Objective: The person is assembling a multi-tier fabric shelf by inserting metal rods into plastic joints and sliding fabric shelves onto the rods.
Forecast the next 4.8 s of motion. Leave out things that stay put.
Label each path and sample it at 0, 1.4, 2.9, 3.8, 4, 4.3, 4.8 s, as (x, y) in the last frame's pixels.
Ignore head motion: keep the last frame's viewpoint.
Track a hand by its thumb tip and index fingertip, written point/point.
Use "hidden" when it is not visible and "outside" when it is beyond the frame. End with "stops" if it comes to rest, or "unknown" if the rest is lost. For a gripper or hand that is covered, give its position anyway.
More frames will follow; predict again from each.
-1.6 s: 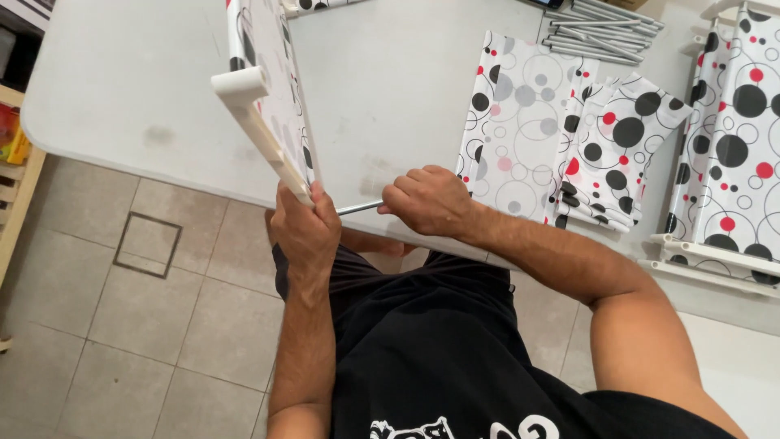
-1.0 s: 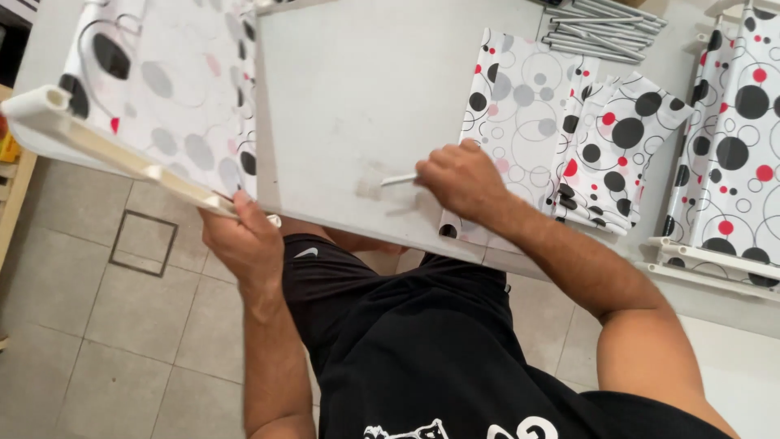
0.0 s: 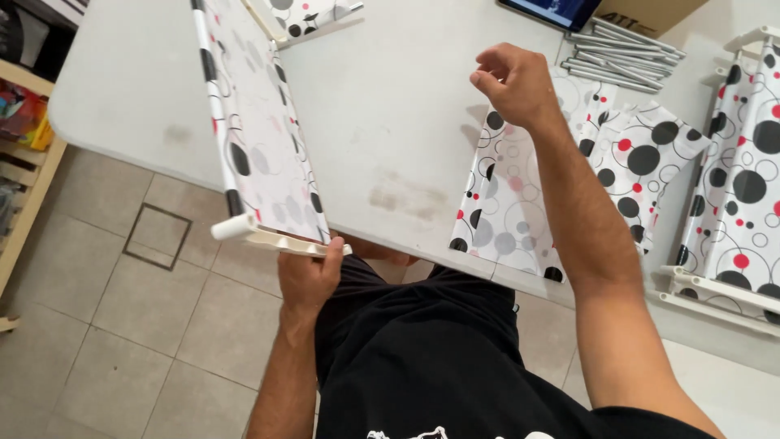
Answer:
large dotted fabric shelf: (262, 122) hidden (310, 89) (317, 96) (317, 105) (328, 84) (321, 80)
small dotted fabric sleeve: (311, 15) hidden (481, 219) (643, 175) (646, 155) stops
white plastic side bracket: (278, 240) hidden (342, 7) (340, 5) (337, 9) (334, 9) (312, 17)
white plastic side bracket: (264, 22) hidden (296, 198) (319, 214) (314, 215) (347, 218) (372, 224)
short metal rod: hidden hidden (379, 194) (392, 206) (388, 206) (410, 206) (427, 214)
short metal rod: hidden hidden (376, 224) (395, 224) (393, 224) (397, 227) (401, 227)
left hand: (336, 241)/(326, 235) (212, 175)/(220, 132) (310, 204)/(303, 203) (333, 223)/(318, 207) (297, 247)/(265, 185) (370, 230)/(353, 207) (396, 234)/(377, 218)

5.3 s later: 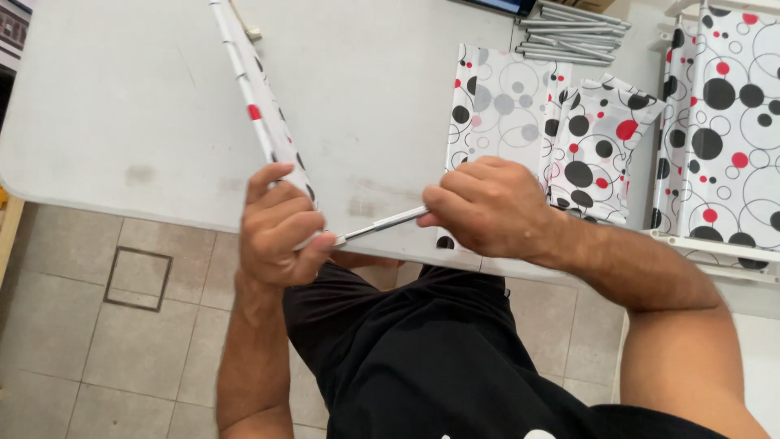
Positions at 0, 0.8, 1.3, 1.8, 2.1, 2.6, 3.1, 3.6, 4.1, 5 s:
large dotted fabric shelf: (260, 104) (241, 124) (239, 119) (206, 125) (247, 102) (171, 134) (189, 146) (277, 144) (281, 161) (209, 362)
white plastic side bracket: (247, 24) (211, 19) (214, 31) (227, 40) (247, 33) (221, 38) (220, 39) (225, 40) (121, 113) (65, 410)
white plastic side bracket: (311, 241) (303, 242) (288, 225) (208, 207) (268, 188) (160, 256) (190, 263) (349, 254) (466, 190) (400, 282)
short metal rod: (408, 216) (532, 52) hidden hidden hidden hidden hidden hidden hidden hidden
short metal rod: (380, 231) (381, 215) (370, 220) (345, 230) (360, 228) (538, 57) hidden hidden hidden hidden
left hand: (341, 242)/(321, 236) (320, 237)/(268, 220) (323, 232)/(306, 236) (282, 230)/(271, 231) (298, 219)/(280, 218) (242, 256)/(246, 264) (284, 261)/(281, 270) (384, 253)/(370, 259) (338, 272)/(322, 260) (366, 267)/(362, 279)
right hand: (423, 213)/(429, 197) (514, 63)/(515, 42) (359, 238)/(364, 224) (342, 236)/(364, 226) (361, 229)/(378, 226) (546, 65)/(529, 58) (477, 90)/(478, 68) (356, 260)/(365, 241) (450, 229)/(440, 216) (374, 281)/(375, 255)

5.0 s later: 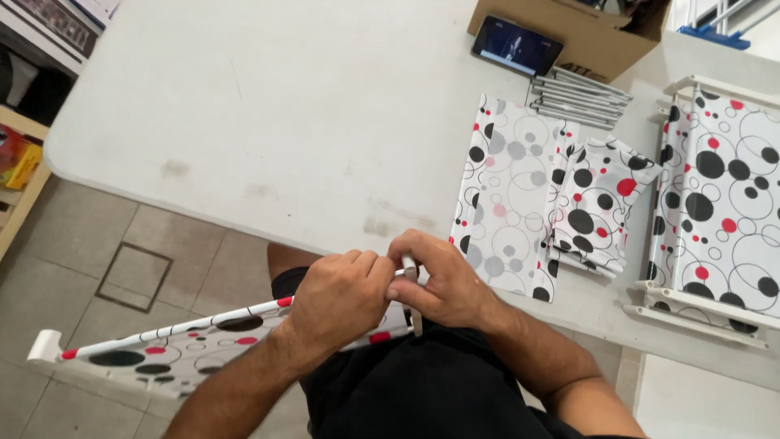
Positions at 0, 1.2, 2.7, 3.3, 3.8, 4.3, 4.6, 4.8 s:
large dotted fabric shelf: (225, 348) (244, 328) (190, 308) (220, 314) (195, 307) (186, 309) (176, 303) (166, 300)
white plastic side bracket: (91, 372) (88, 369) (31, 316) (84, 325) (66, 316) (8, 330) outside outside
white plastic side bracket: (412, 293) (379, 264) (387, 434) (423, 384) (408, 393) outside outside outside
left hand: (381, 276)/(376, 286) (355, 223)/(326, 237) (402, 292)/(380, 295) (401, 288)/(388, 296) (418, 301)/(386, 293) (426, 307)/(409, 294) (416, 302)/(401, 294) (412, 296)/(394, 291)
right hand: (389, 287)/(392, 263) (400, 300)/(400, 263) (401, 353)/(399, 303) (402, 323)/(424, 303) (404, 329)/(412, 300) (418, 323)/(445, 295) (409, 319)/(447, 296) (412, 317)/(456, 304)

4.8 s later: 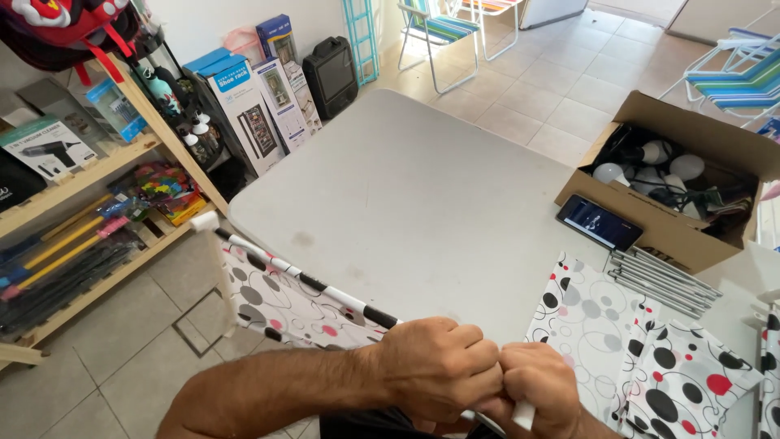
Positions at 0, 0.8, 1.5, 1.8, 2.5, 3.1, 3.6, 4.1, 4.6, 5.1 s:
large dotted fabric shelf: (311, 309) (376, 296) (383, 325) (430, 330) (376, 316) (483, 355) (508, 363) (484, 338) (591, 393) (590, 343)
white plastic side bracket: (219, 271) hidden hidden (321, 264) (296, 293) (332, 315) (344, 312) (350, 274) (245, 248) (229, 271)
white plastic side bracket: (522, 415) (742, 293) (680, 310) (536, 262) (504, 262) stops
long metal rod: hidden (333, 283) (338, 288) (394, 283) (456, 324) (488, 346) (513, 343) (497, 291) (366, 221) (331, 144)
long metal rod: hidden (471, 339) (487, 394) (517, 367) hidden hidden hidden (477, 393) (328, 335) (331, 273)
left hand: (484, 379)/(468, 372) (330, 273)/(333, 264) (353, 280)/(344, 268) (400, 288)/(389, 270) (530, 343)/(529, 324) outside/(438, 419) (299, 342)/(256, 322) (346, 309)/(352, 320) (248, 245)/(245, 264) (225, 269)/(235, 284)
right hand: (484, 392)/(523, 398) outside (757, 349)/(765, 353) (544, 300)/(537, 295) (490, 361)/(494, 366) (567, 377)/(573, 380) (609, 387)/(617, 374) (623, 388)/(607, 381) outside outside/(622, 437)

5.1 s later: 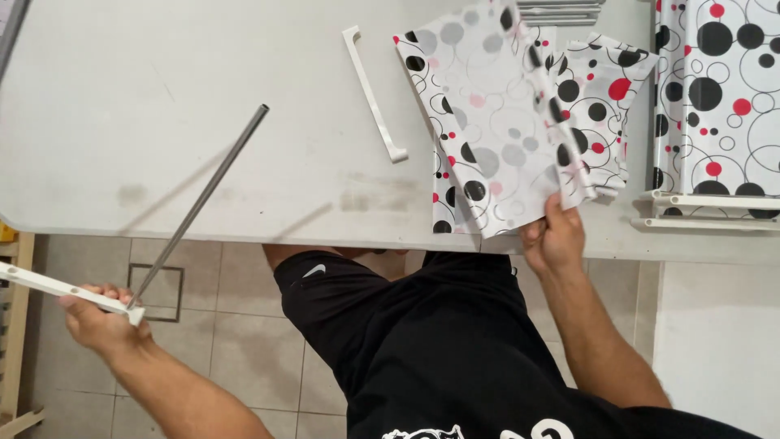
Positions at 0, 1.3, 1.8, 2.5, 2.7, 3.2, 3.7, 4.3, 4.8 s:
large dotted fabric shelf: (494, 119) (471, 129) stops
white plastic side bracket: (67, 290) (283, 231) (275, 306) (266, 310) (266, 311) (263, 323) (247, 344) (299, 352) (211, 330)
long metal rod: (12, 34) (463, 190) (422, 232) (414, 220) (416, 223) (416, 230) (524, 105) (369, 140) (349, 120)
long metal rod: (199, 205) (441, 285) (418, 286) (409, 327) (409, 323) (401, 328) (405, 364) (456, 385) (371, 299)
left hand: (56, 295)/(95, 293) (286, 273)/(307, 278) (266, 278)/(250, 240) (256, 260)/(252, 243) (250, 259)/(252, 243) (257, 267)/(254, 254) (219, 273)/(231, 268) (297, 297)/(297, 270) (247, 335)/(248, 343)
right hand: (554, 193)/(544, 190) (519, 182)/(536, 190) (468, 221)/(480, 216) (454, 215)/(473, 205) (460, 218)/(479, 210) (464, 223)/(481, 223) (520, 137)/(527, 162) (388, 186)/(382, 167) (438, 298)/(431, 292)

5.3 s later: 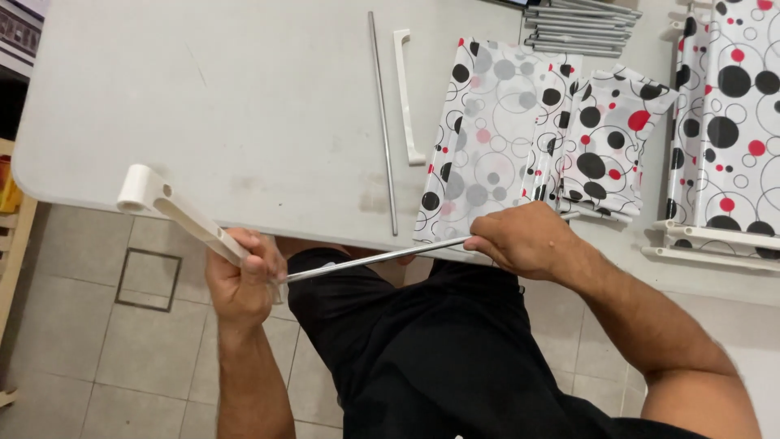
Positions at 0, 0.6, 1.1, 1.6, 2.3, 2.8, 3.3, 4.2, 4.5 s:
white plastic side bracket: (201, 229) (194, 157) (181, 238) (206, 247) (208, 244) (97, 197) (298, 112) (356, 79) (411, 78)
long metal rod: (408, 252) (418, 228) (424, 213) (436, 203) (424, 200) (506, 126) (363, 134) (347, 108) (347, 108)
left hand: (254, 254)/(257, 244) (264, 221)/(278, 227) (269, 231)/(267, 221) (289, 209)/(277, 203) (277, 213)/(267, 209) (178, 227)/(188, 232) (341, 167)/(336, 173) (354, 124)/(345, 120) (393, 161)/(382, 154)
right hand: (469, 241)/(482, 234) (472, 226)/(498, 224) (476, 222)/(503, 227) (485, 213)/(510, 218) (482, 205)/(506, 206) (501, 197)/(515, 209) (371, 180)/(380, 153) (371, 144)/(375, 129) (382, 134)/(392, 135)

